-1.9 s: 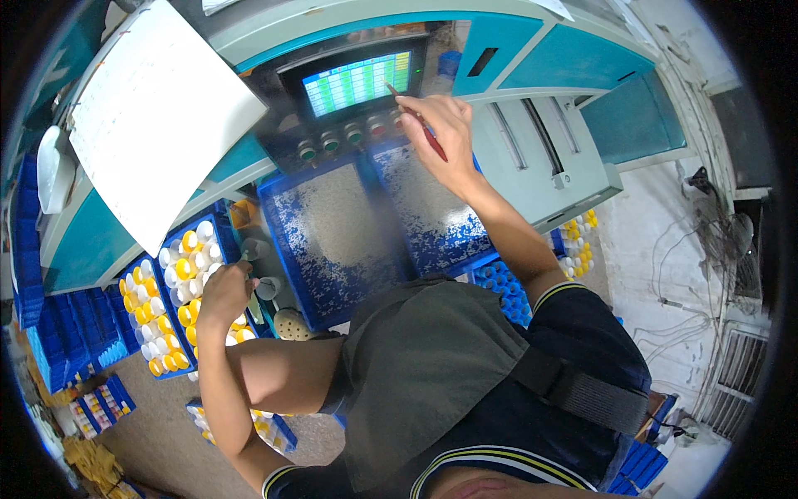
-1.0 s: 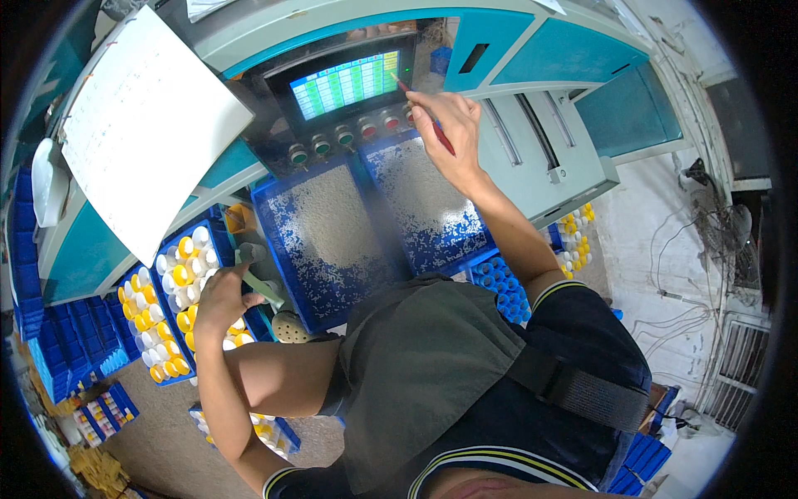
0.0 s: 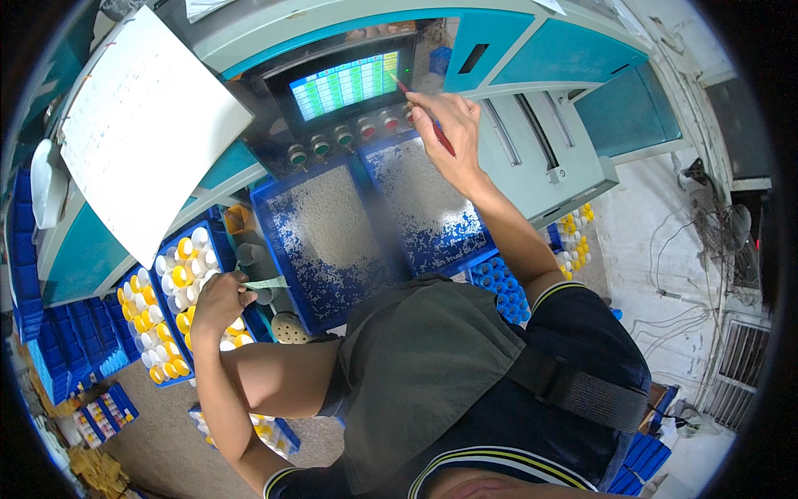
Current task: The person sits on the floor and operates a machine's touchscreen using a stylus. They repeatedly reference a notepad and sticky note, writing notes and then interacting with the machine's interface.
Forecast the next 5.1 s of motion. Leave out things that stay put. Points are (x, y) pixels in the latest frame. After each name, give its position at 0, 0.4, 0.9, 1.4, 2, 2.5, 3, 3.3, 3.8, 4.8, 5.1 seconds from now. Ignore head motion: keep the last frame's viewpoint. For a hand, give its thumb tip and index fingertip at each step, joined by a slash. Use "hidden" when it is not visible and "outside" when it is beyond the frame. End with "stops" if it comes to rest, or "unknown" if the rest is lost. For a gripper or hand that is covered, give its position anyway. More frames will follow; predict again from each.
red stylus pen: (425, 115) (429, 113) (428, 112) (427, 113) (426, 114) (422, 115) (368, 148) (358, 148) (401, 131) (428, 115) (429, 114)
small green sticky note: (266, 283) (275, 284) (256, 316) (256, 316) (250, 314) stops
left hand: (253, 297)/(243, 282) (266, 277)/(245, 292) (253, 283)/(243, 290) (251, 285)/(245, 290) (249, 293)/(243, 278) stops
right hand: (413, 114)/(410, 98) (414, 112)/(413, 96) (416, 108)/(413, 94) (415, 112)/(412, 97) (413, 112)/(411, 98) (408, 114)/(404, 99) (362, 161)/(355, 138) (346, 162)/(343, 136) (390, 131)/(384, 115) (419, 113)/(415, 99) (417, 112)/(413, 98)

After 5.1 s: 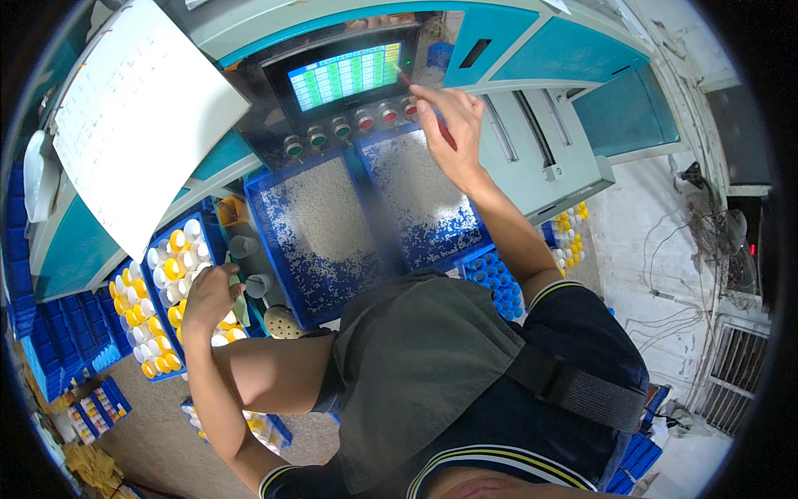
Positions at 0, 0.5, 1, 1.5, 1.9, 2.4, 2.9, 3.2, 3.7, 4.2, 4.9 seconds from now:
red stylus pen: (429, 107) (420, 111) (410, 110) (400, 112) (412, 112) (417, 114) (420, 115) (418, 111) (387, 110) (394, 116) (387, 112)
small green sticky note: (241, 308) (240, 308) (234, 284) (233, 305) (212, 270) (183, 211) (158, 133) (154, 128) (149, 126) stops
left hand: (240, 288)/(233, 269) (239, 287)/(234, 271) (232, 281)/(236, 273) (238, 272)/(236, 267) (246, 253)/(238, 204) (153, 180)/(151, 159) (226, 169)/(165, 99) (196, 165)/(164, 102) (192, 171)/(163, 101) stops
right hand: (416, 105)/(414, 91) (407, 110)/(404, 95) (397, 110)/(392, 92) (385, 114)/(384, 93) (399, 114)/(397, 92) (402, 114)/(400, 95) (404, 115)/(402, 95) (403, 113)/(400, 93) (375, 112)/(369, 92) stops

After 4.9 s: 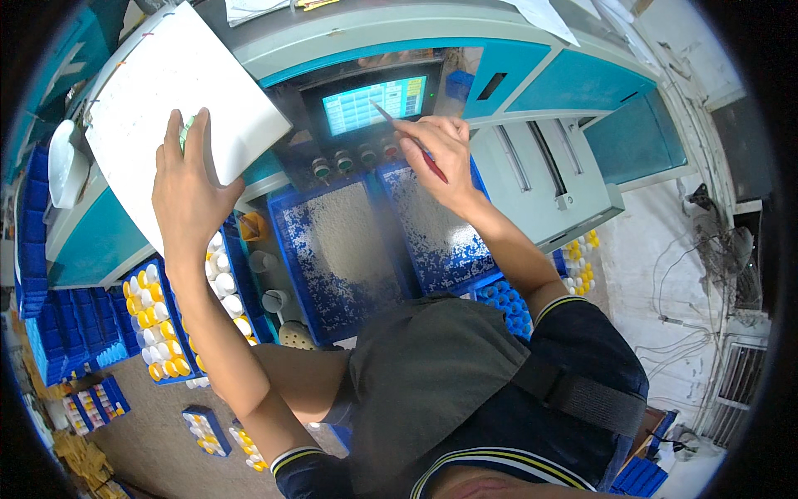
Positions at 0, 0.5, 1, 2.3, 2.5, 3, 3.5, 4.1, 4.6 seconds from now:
red stylus pen: (411, 140) (402, 147) (409, 144) (432, 151) (424, 145) (423, 145) (424, 141) (445, 135) (436, 147)
right hand: (404, 142)/(399, 125) (396, 149)/(390, 136) (398, 145)/(395, 131) (420, 146)/(417, 131) (415, 145)/(410, 127) (412, 145)/(407, 127) (411, 141)/(407, 123) (432, 132)/(432, 118) (427, 144)/(423, 131)

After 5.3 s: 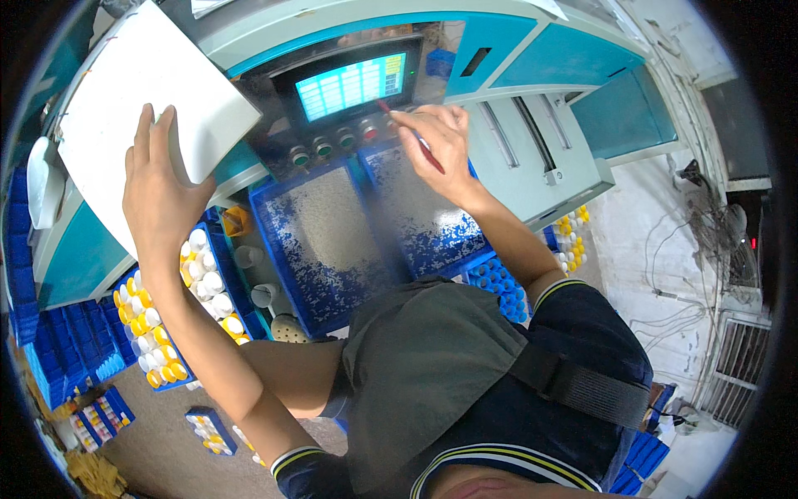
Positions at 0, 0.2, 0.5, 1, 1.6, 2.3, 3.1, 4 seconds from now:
red stylus pen: (414, 135) (367, 133) (376, 132) (385, 131) (401, 125) (413, 129) (415, 125) (388, 122)
right hand: (401, 131)/(395, 116) (358, 137)/(350, 118) (370, 130)/(360, 113) (376, 130)/(369, 114) (391, 124)/(384, 108) (403, 126)/(398, 110) (403, 123)/(399, 107) (378, 123)/(370, 105)

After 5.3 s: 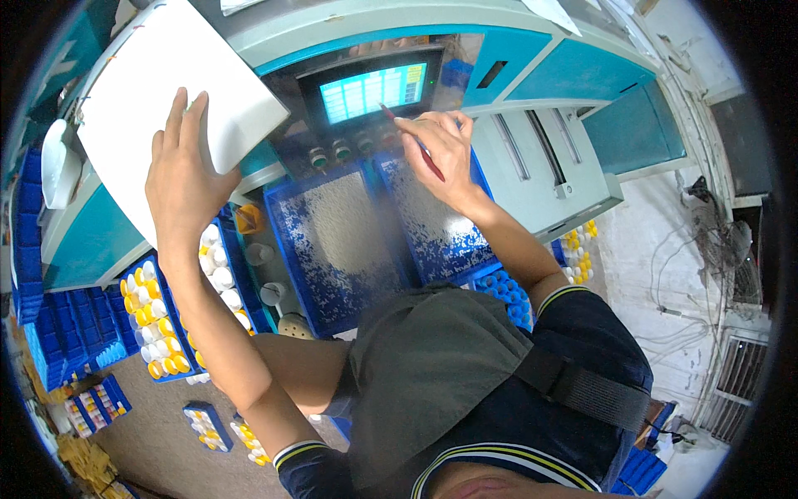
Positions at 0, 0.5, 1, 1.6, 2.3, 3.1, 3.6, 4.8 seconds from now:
red stylus pen: (414, 140) (420, 137) (399, 140) (426, 129) (434, 133) (389, 143) (433, 141) (417, 141)
right hand: (405, 138)/(400, 124) (410, 134)/(404, 118) (393, 138)/(385, 123) (415, 126)/(412, 109) (422, 132)/(420, 117) (380, 145)/(375, 130) (424, 140)/(421, 126) (403, 142)/(400, 126)

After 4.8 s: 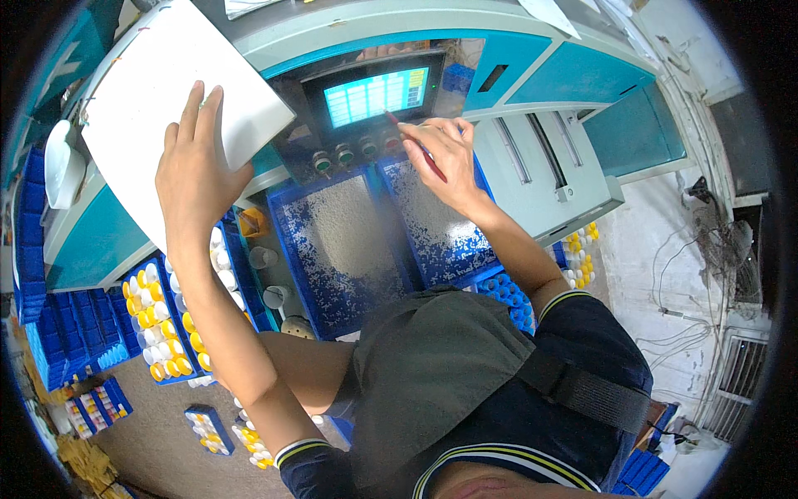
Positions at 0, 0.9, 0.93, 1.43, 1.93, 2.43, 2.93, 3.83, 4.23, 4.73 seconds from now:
red stylus pen: (419, 145) (414, 149) (418, 147) (433, 143) (433, 145) (421, 146) (429, 141) (440, 137) (452, 137) (413, 152)
right hand: (405, 145)/(403, 130) (400, 148)/(393, 133) (406, 145)/(400, 131) (425, 141)/(420, 128) (424, 142)/(420, 127) (411, 143)/(405, 129) (416, 139)/(413, 124) (429, 133)/(425, 119) (440, 129)/(437, 117) (406, 151)/(399, 137)

